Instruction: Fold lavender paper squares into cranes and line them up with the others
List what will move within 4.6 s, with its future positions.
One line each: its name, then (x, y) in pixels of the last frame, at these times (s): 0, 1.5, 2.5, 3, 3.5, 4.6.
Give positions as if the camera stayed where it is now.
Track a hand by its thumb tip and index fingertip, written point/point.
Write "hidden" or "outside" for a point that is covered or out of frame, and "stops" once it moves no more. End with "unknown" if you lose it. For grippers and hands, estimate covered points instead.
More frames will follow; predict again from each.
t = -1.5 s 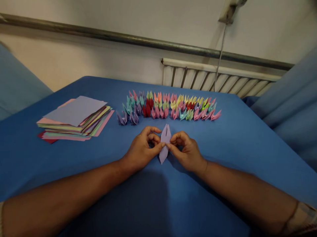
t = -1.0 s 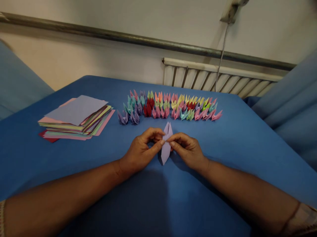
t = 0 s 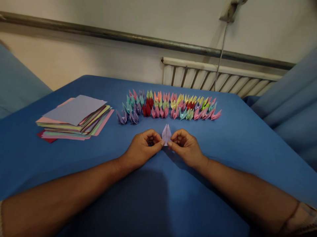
left hand: (165, 142)/(161, 142) (166, 142)/(163, 141) (167, 143)/(162, 143) (170, 148)/(165, 145) stops
right hand: (167, 143)/(173, 141) (173, 136)/(169, 145) (166, 146)/(169, 143) (171, 143)/(170, 143) (169, 145)/(169, 144) (165, 148)/(169, 150)

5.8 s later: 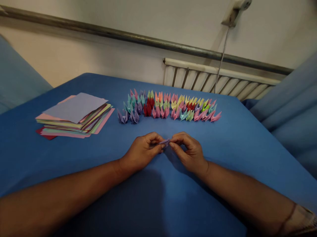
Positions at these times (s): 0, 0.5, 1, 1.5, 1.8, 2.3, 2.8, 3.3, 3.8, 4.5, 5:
lavender origami crane: (165, 143) (165, 142) (172, 125) (169, 128) (169, 127) (170, 128) (169, 127) (170, 131) (171, 131) (169, 126) (169, 127)
left hand: (167, 145)/(164, 146) (166, 145)/(164, 146) (173, 128)/(170, 128) (172, 129)/(168, 128) (173, 130)/(170, 128) (172, 129)/(170, 128) (171, 129)/(171, 129) (174, 133)/(171, 137) (175, 132)/(170, 134) (174, 127)/(170, 128) (174, 127)/(171, 129)
right hand: (172, 145)/(170, 144) (171, 144)/(170, 144) (174, 126)/(175, 125) (171, 127)/(173, 125) (172, 126)/(172, 127) (174, 125)/(174, 125) (173, 127)/(171, 127) (172, 128)/(172, 130) (174, 125)/(172, 124) stops

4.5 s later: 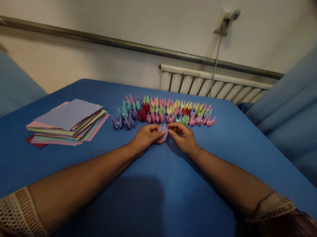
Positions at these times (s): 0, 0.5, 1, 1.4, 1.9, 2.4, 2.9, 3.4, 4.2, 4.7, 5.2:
left hand: (168, 133)/(165, 134) (169, 134)/(166, 135) (169, 134)/(165, 135) (169, 132)/(165, 137) (170, 134)/(166, 136) (170, 136)/(165, 138) (169, 136)/(165, 140) (169, 136)/(165, 140) (170, 134)/(166, 136) stops
right hand: (169, 132)/(167, 128) (168, 133)/(167, 127) (170, 134)/(166, 131) (170, 134)/(166, 128) (170, 134)/(167, 132) (170, 135)/(166, 132) (170, 136)/(168, 134) stops

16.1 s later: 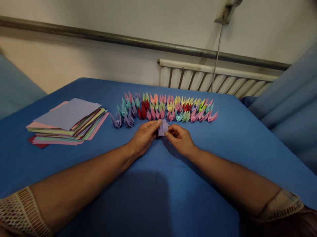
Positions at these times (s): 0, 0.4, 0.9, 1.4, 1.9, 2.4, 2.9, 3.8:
left hand: (163, 122)/(165, 127) (166, 130)/(164, 129) (164, 131)/(163, 130) (167, 131)/(163, 129) (169, 133)/(165, 120) (166, 131)/(166, 124) (165, 132)/(165, 131) (166, 137)/(165, 134)
right hand: (164, 133)/(166, 135) (168, 129)/(170, 126) (165, 131)/(170, 127) (167, 131)/(171, 125) (169, 129)/(170, 129) (167, 130)/(169, 131) (167, 133)/(166, 132) (168, 133)/(169, 133)

